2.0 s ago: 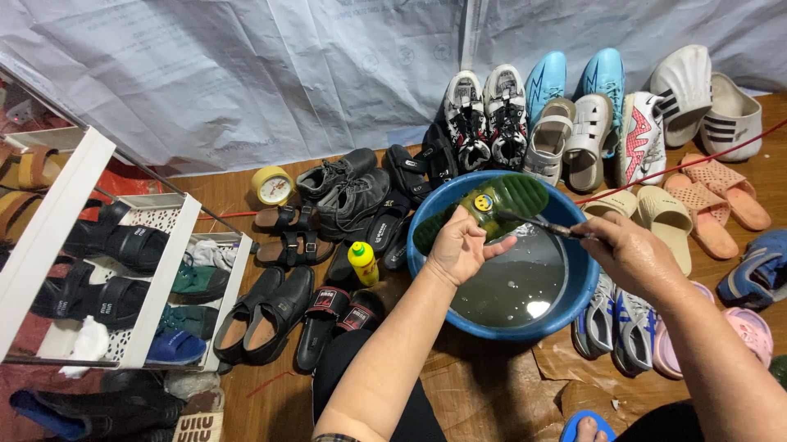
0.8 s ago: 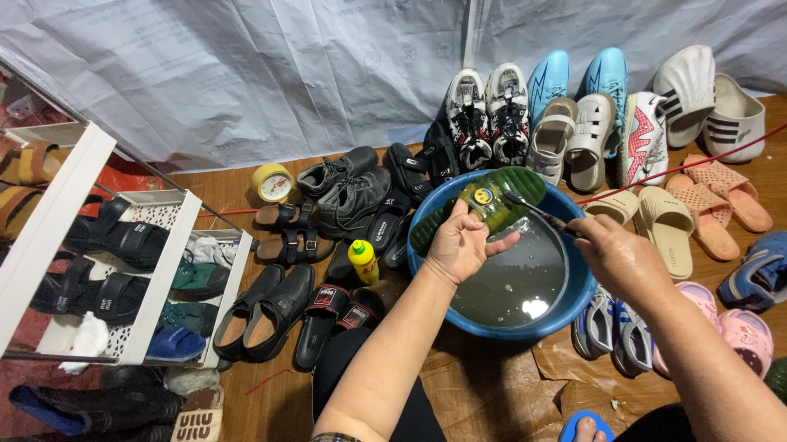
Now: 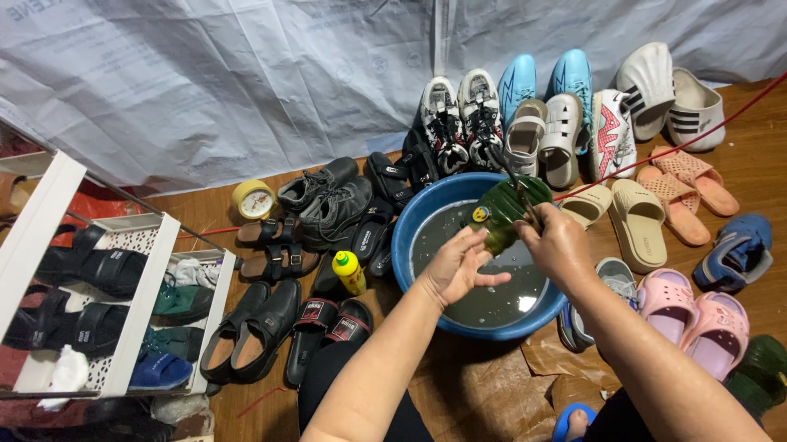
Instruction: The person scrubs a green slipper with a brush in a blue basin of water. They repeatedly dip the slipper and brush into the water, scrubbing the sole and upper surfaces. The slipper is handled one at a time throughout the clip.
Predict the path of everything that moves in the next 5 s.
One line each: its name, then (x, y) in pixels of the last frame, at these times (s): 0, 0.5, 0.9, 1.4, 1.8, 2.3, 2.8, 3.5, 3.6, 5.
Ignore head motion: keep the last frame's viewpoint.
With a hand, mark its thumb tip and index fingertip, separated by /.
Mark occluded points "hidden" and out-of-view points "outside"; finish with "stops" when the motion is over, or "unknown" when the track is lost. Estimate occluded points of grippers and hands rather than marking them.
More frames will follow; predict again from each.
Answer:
green slipper with smiley badge: (500, 214) (470, 204) (465, 209) (474, 221) (477, 217) (473, 225) (466, 220) (472, 226) (470, 226) (455, 239)
dark long-handled brush: (520, 196) (519, 219) (531, 216) (523, 220) (535, 213) (538, 207) (540, 220) (539, 234) (537, 236) (541, 231)
left hand: (486, 229)/(490, 228) (429, 192)/(454, 211) (423, 194)/(449, 208) (423, 197)/(453, 207) (433, 199)/(453, 212) (468, 225)/(467, 220) (460, 224)/(461, 220) (463, 228)/(467, 221) (462, 227)/(466, 221) (468, 260)/(454, 259)
right hand: (518, 224)/(528, 217) (539, 239)/(519, 222) (545, 236)/(533, 206) (539, 237)/(529, 220) (546, 229)/(540, 213) (561, 223)/(558, 207) (557, 231)/(553, 219) (558, 239)/(551, 228) (559, 243)/(549, 232) (585, 238)/(576, 235)

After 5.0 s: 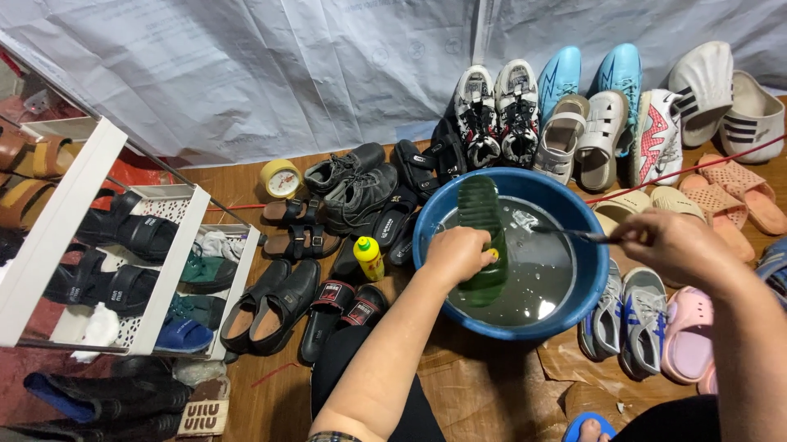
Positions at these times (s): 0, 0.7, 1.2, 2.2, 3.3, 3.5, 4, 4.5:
green slipper with smiley badge: (482, 236) (493, 256) (491, 281) (475, 232) (487, 246) (484, 243) (487, 242) (492, 252)
dark long-handled brush: (575, 235) (545, 248) (543, 232) (570, 224) (556, 213) (541, 227) (572, 205) (536, 224)
left hand: (494, 258)/(480, 256) (483, 272)/(485, 271) (495, 292)/(490, 281) (462, 204)/(463, 209) (481, 228)/(481, 221) (478, 224)/(475, 218) (476, 219)/(475, 219) (481, 222)/(485, 225)
right hand: (623, 247)/(613, 242) (564, 253)/(553, 249) (557, 242)/(557, 241) (602, 248)/(594, 235) (579, 230)/(574, 219) (568, 248)/(562, 234) (593, 224)/(586, 218) (565, 240)/(555, 235)

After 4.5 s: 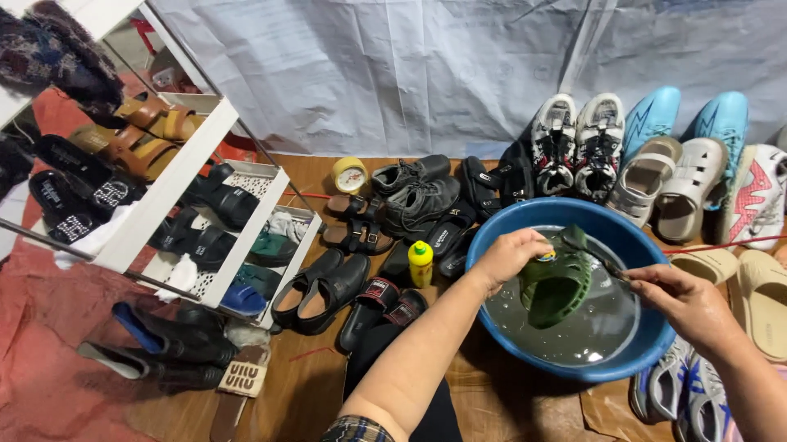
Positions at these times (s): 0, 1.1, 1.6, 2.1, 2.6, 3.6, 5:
green slipper with smiley badge: (555, 280) (573, 242) (559, 228) (588, 247) (584, 261) (558, 237) (536, 228)
dark long-handled brush: (606, 262) (656, 241) (642, 251) (630, 239) (627, 270) (635, 236) (575, 253)
left hand: (548, 248)/(551, 252) (558, 238)/(553, 239) (550, 222)/(550, 228) (581, 232)/(572, 245) (573, 262)/(566, 268) (546, 249)/(551, 250) (525, 242)/(539, 245)
right hand: (636, 284)/(625, 277) (680, 275)/(675, 264) (668, 289)/(662, 260) (624, 265)/(638, 256) (618, 282)/(646, 227) (652, 280)/(643, 251) (600, 296)/(588, 265)

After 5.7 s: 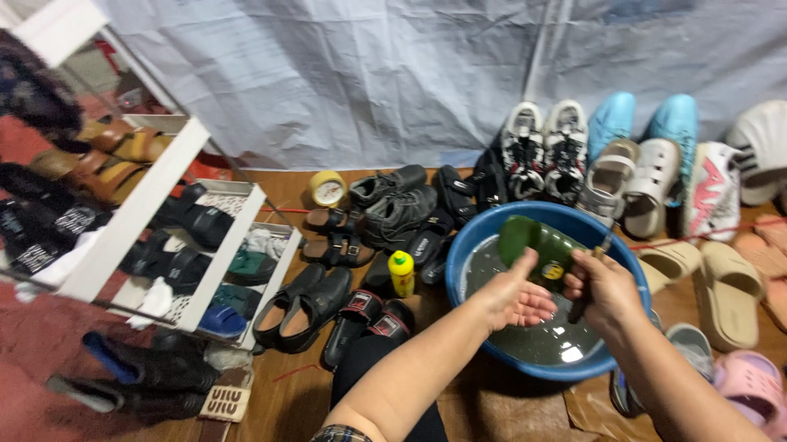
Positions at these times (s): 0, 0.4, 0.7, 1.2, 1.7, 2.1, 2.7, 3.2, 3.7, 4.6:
green slipper with smiley badge: (544, 253) (543, 256) (508, 253) (521, 241) (510, 236) (522, 247) (515, 243) (501, 253) (499, 252) (518, 244)
dark long-handled brush: (594, 264) (570, 295) (549, 237) (570, 243) (537, 258) (537, 259) (525, 272) (582, 295) (581, 277) (541, 259)
left hand: (530, 245)/(550, 296) (537, 267)/(538, 263) (519, 282)/(519, 268) (521, 278)/(515, 279) (526, 292)/(525, 273) (518, 246)/(539, 238) (453, 211)/(521, 220) (462, 219)/(508, 238) (457, 214)/(496, 236) (484, 207)/(508, 230)
right hand: (573, 250)/(581, 256) (557, 261)/(558, 267) (560, 261)/(568, 248) (588, 274)/(581, 253) (561, 298)/(549, 269) (550, 298)/(539, 266) (542, 302)/(531, 277) (598, 317)/(596, 310) (598, 294)/(589, 280) (562, 295)/(557, 279)

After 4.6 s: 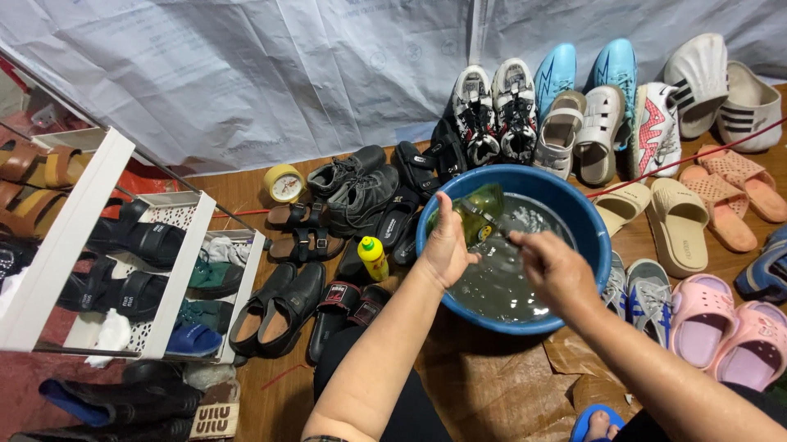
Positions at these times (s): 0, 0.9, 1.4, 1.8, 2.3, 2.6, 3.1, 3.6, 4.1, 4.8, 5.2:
green slipper with smiley badge: (472, 215) (479, 212) (466, 224) (471, 219) (470, 212) (469, 215) (468, 214) (477, 215) (462, 220) (466, 219) (456, 208)
dark long-handled brush: (498, 226) (523, 213) (479, 226) (498, 221) (527, 218) (543, 210) (549, 224) (523, 282) (501, 243) (505, 222) (497, 236)
left hand: (432, 183)/(462, 202) (493, 231)/(485, 242) (485, 238)/(475, 247) (485, 239)/(483, 244) (479, 238)/(480, 231) (479, 237)/(479, 229) (457, 215)/(459, 213) (439, 201)/(452, 207) (431, 196)/(447, 206) (423, 190)/(453, 205) (410, 185)/(444, 196)
right hand: (522, 257)/(516, 243) (546, 239)/(537, 224) (520, 253)/(503, 239) (527, 243)/(512, 231) (541, 241)/(526, 220) (557, 237)/(548, 219) (562, 243)/(555, 232) (534, 288)/(522, 285) (526, 262)/(507, 241) (531, 252)/(517, 229) (518, 260)/(503, 239)

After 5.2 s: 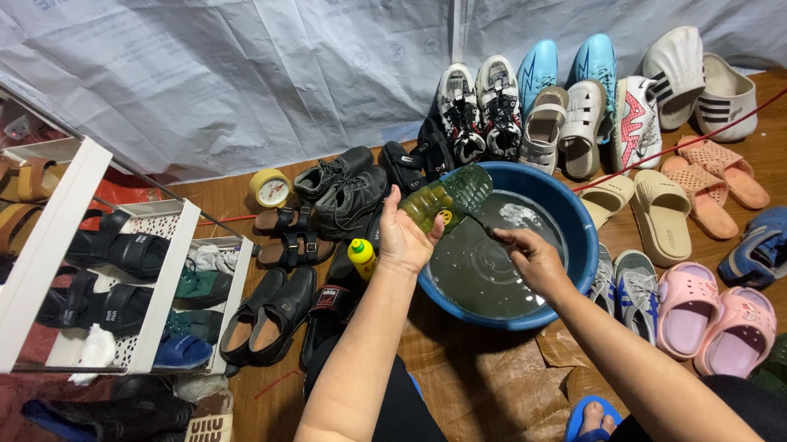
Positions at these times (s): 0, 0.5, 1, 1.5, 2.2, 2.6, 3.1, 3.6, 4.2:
green slipper with smiley badge: (444, 201) (447, 205) (454, 211) (454, 214) (462, 230) (454, 230) (504, 209) (496, 215) (495, 215)
dark long-handled brush: (486, 228) (517, 207) (511, 202) (482, 232) (458, 239) (476, 216) (463, 215) (450, 203) (457, 228)
left hand: (397, 180)/(431, 190) (393, 180)/(437, 192) (390, 178)/(443, 194) (403, 181)/(456, 188) (479, 230)/(476, 219) (472, 247)/(471, 240) (447, 246)/(457, 237) (443, 220)/(441, 197) (448, 240)/(449, 230)
right hand: (507, 251)/(492, 230) (535, 234)/(523, 213) (531, 232)/(520, 210) (498, 249)/(483, 229) (487, 239)/(493, 235) (486, 232)/(479, 243) (529, 221)/(519, 231) (525, 218)/(523, 227) (525, 218)/(525, 227)

